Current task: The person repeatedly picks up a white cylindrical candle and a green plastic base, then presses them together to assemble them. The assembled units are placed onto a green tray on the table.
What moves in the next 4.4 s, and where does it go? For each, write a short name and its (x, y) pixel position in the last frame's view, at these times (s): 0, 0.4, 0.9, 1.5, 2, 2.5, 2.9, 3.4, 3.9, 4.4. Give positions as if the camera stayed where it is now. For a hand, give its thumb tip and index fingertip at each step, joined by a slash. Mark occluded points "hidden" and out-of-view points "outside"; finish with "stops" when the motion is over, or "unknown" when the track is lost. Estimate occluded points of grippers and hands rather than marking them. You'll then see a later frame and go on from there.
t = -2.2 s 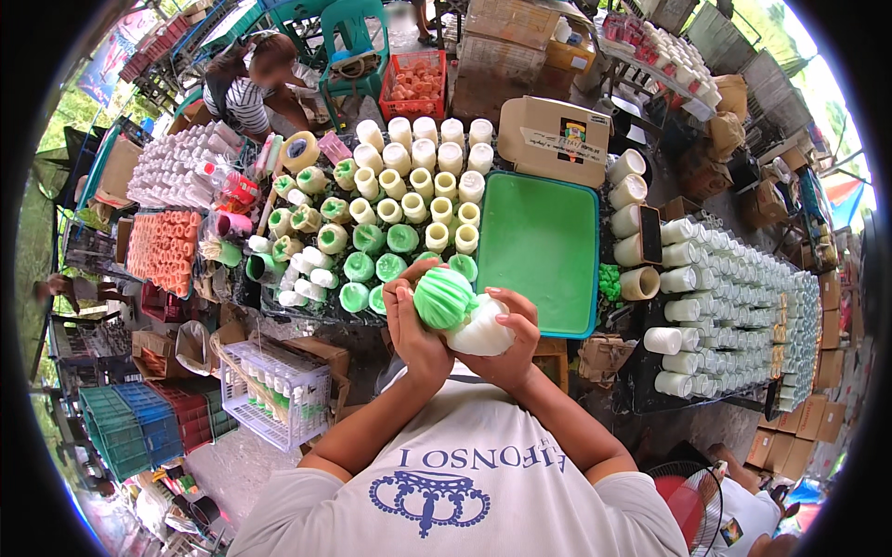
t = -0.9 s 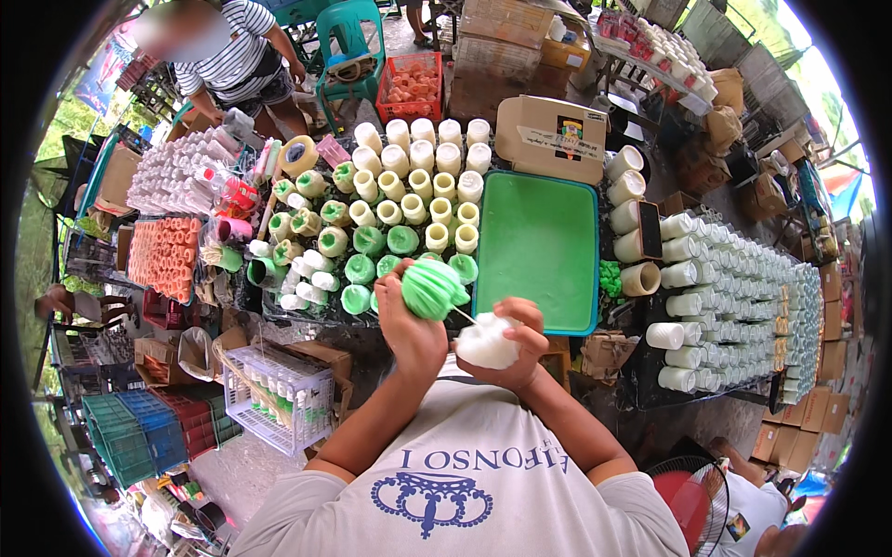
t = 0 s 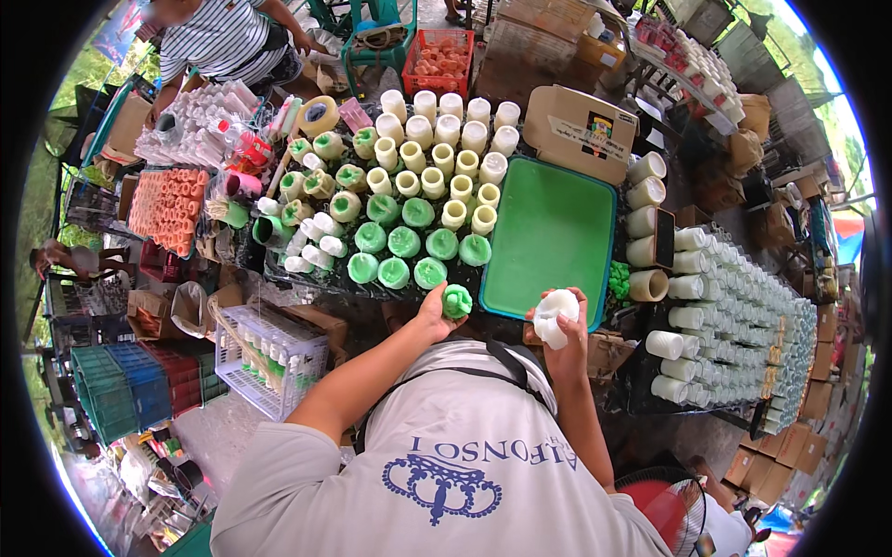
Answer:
green ribbed cactus candle: (456, 301) (466, 295) (462, 281) stops
white silicone candle mold: (556, 316) (557, 323) (553, 319) (539, 306) (455, 286) (374, 301) (278, 236) (318, 398) (336, 430) (301, 412)
left hand: (442, 279)/(458, 288) (454, 279)/(467, 288) (453, 282)/(456, 286) (449, 286)/(452, 286) (430, 267)/(454, 260) (359, 289)/(363, 262) (282, 236)/(273, 228) (321, 394)/(322, 378) (333, 432)/(334, 427) (312, 402)/(311, 387)
right hand: (561, 316)/(566, 288) (560, 323)/(568, 296) (553, 320)/(562, 292) (556, 308)/(542, 279) (467, 274)/(452, 255) (393, 294)/(371, 273) (287, 227)/(282, 215) (317, 407)/(311, 383) (333, 413)/(333, 396) (311, 433)/(279, 399)

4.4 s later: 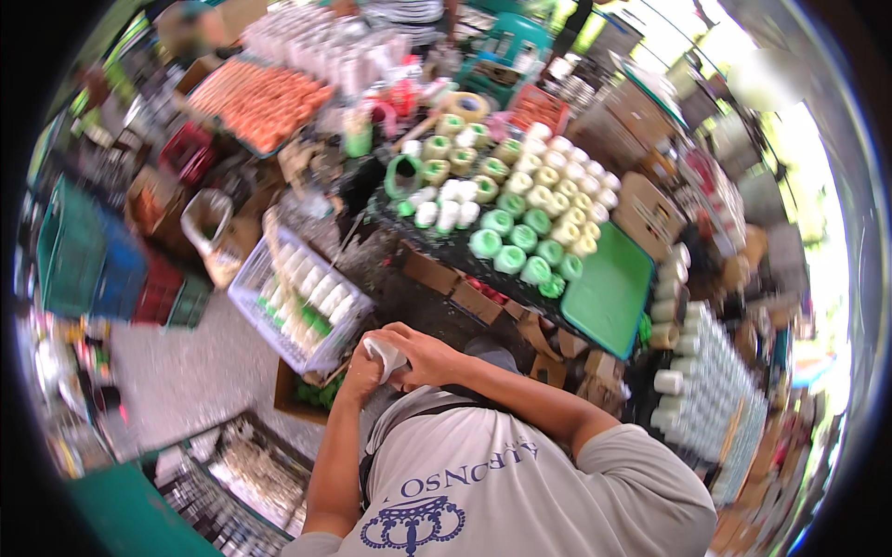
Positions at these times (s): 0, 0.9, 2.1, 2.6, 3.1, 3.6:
green ribbed cactus candle: (552, 285) (552, 285) (550, 287) (536, 290) (601, 293) (606, 288)
white silicone candle mold: (385, 355) (617, 331) (629, 337) stops
left hand: (392, 350)/(388, 336) (533, 304)/(549, 284) (513, 290)/(514, 276) (504, 295)/(503, 286) (513, 291)/(513, 285) (522, 295)/(522, 289)
right hand: (396, 379)/(376, 330) (610, 330)/(625, 329) (542, 309)/(554, 276) (527, 305)/(539, 280) (591, 301)/(606, 289) (599, 294)/(613, 285)

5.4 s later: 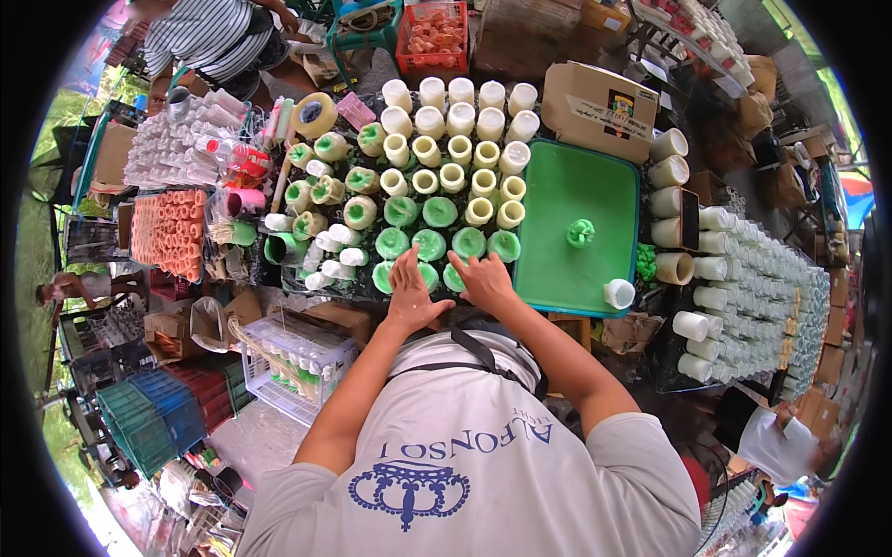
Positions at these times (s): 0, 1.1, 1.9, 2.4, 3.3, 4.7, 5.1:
green ribbed cactus candle: (454, 277) (486, 263) (483, 266) (481, 268) (469, 266) (471, 271) (481, 269)
white silicone candle mold: (454, 281) (485, 267) (483, 268) (482, 264) (476, 255) (479, 249) (484, 245)
left hand: (451, 305)/(415, 247) (469, 248)/(485, 242) (466, 257)/(475, 243) (464, 259)/(477, 248) (442, 246)/(464, 243) (456, 240)/(485, 244) (475, 255)/(488, 249)
right hand: (467, 302)/(460, 263) (496, 257)/(493, 248) (502, 259)/(489, 247) (497, 261)/(490, 245) (497, 256)/(482, 250) (499, 256)/(493, 240) (504, 249)/(496, 236)

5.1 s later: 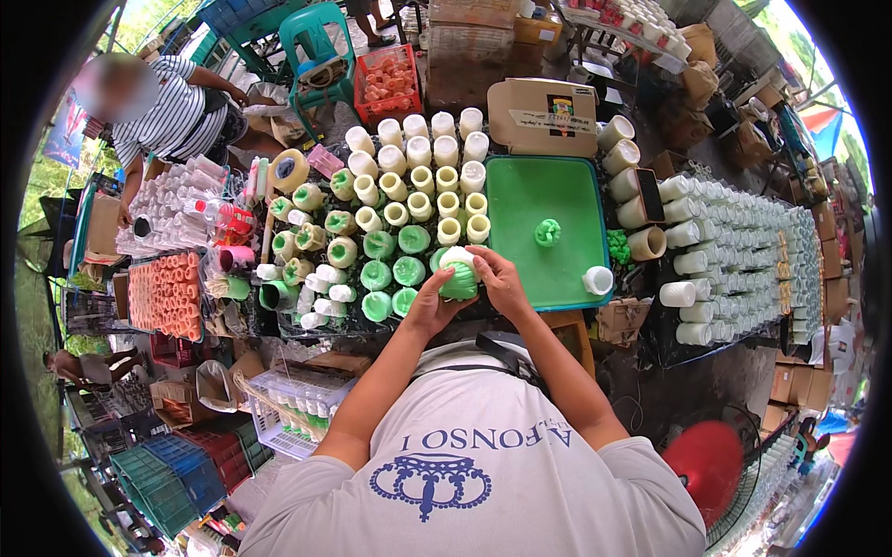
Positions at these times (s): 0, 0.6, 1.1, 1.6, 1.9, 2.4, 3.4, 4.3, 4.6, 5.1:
green ribbed cactus candle: (459, 281) (459, 279) (453, 286) (456, 288) (456, 290) (444, 291) (443, 286) (441, 279) (443, 277) (449, 277)
white silicone candle mold: (457, 259) (458, 257) (458, 264) (463, 267) (465, 268) (455, 266) (453, 266) (465, 279) (472, 278) (476, 278)
left hand: (449, 268)/(461, 262) (458, 268)/(458, 257) (435, 259)/(461, 262) (439, 258)/(465, 267) (441, 260)/(466, 270) (425, 259)/(464, 269) (432, 259)/(456, 265) (444, 265)/(454, 260) (448, 268)/(452, 260) (458, 280)/(450, 260)
right hand: (475, 257)/(466, 248) (475, 256)/(467, 248) (470, 267)/(470, 249) (472, 263)/(474, 259) (475, 259)/(477, 255) (472, 274)/(475, 263) (466, 270)/(468, 262) (456, 304)/(460, 257) (461, 301)/(464, 257) (465, 298)/(468, 256)

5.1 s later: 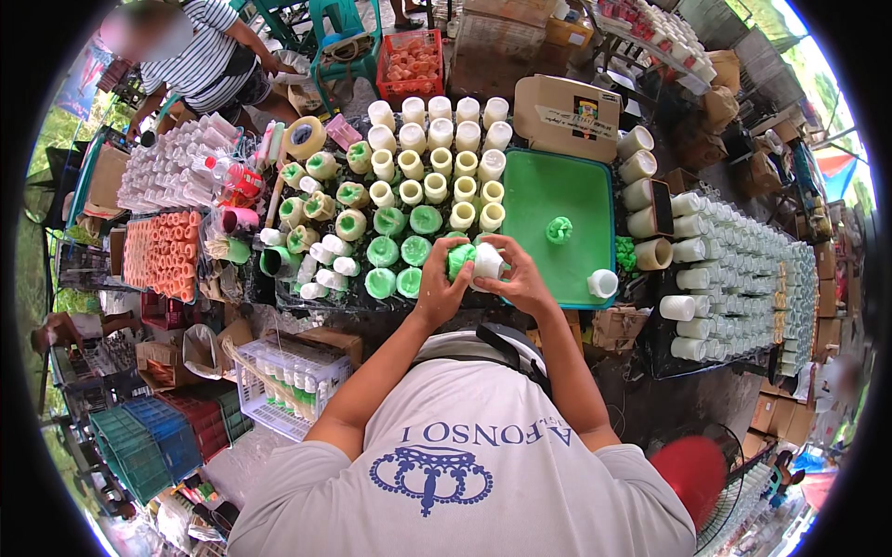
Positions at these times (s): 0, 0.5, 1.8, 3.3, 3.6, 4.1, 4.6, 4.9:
green ribbed cactus candle: (461, 260) (464, 260) (467, 256) (474, 240) stops
white silicone candle mold: (488, 265) (490, 265) (496, 260) (504, 245) stops
left hand: (471, 265)/(464, 243) (471, 266)/(463, 243) (471, 262)/(463, 238) (444, 233)/(459, 233) stops
right hand: (475, 283)/(482, 241) (484, 280)/(487, 239) (490, 274)/(495, 230) (486, 260)/(504, 221) (489, 261)/(506, 222) (491, 263)/(506, 224) stops

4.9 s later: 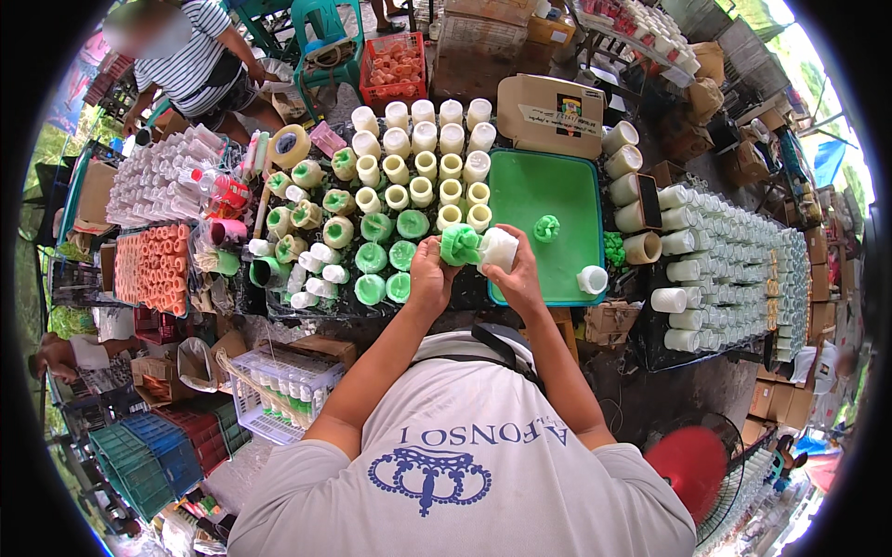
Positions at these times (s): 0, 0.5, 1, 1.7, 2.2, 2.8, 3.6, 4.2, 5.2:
green ribbed cactus candle: (460, 244) (457, 244) (456, 245) (430, 234) (422, 257) (395, 281) (450, 247) (484, 269) (526, 275)
white silicone candle mold: (498, 249) (499, 251) (500, 251) (533, 246) (479, 285) (447, 289) (457, 288) stops
left hand: (429, 235)/(445, 236) (428, 237)/(443, 235) (426, 237)/(441, 236) (407, 231)/(418, 227) (394, 227)/(420, 232) (375, 226)/(427, 231) (425, 227)/(464, 232) (476, 249)/(501, 257) (414, 238)/(425, 238)
right hand: (484, 267)/(496, 228) (488, 267)/(498, 229) (491, 265)/(501, 231) (519, 254)/(533, 224) (476, 295)/(475, 267) (455, 300)/(448, 274) (443, 279)/(464, 217) (477, 294)/(497, 248) (519, 288)/(532, 262)

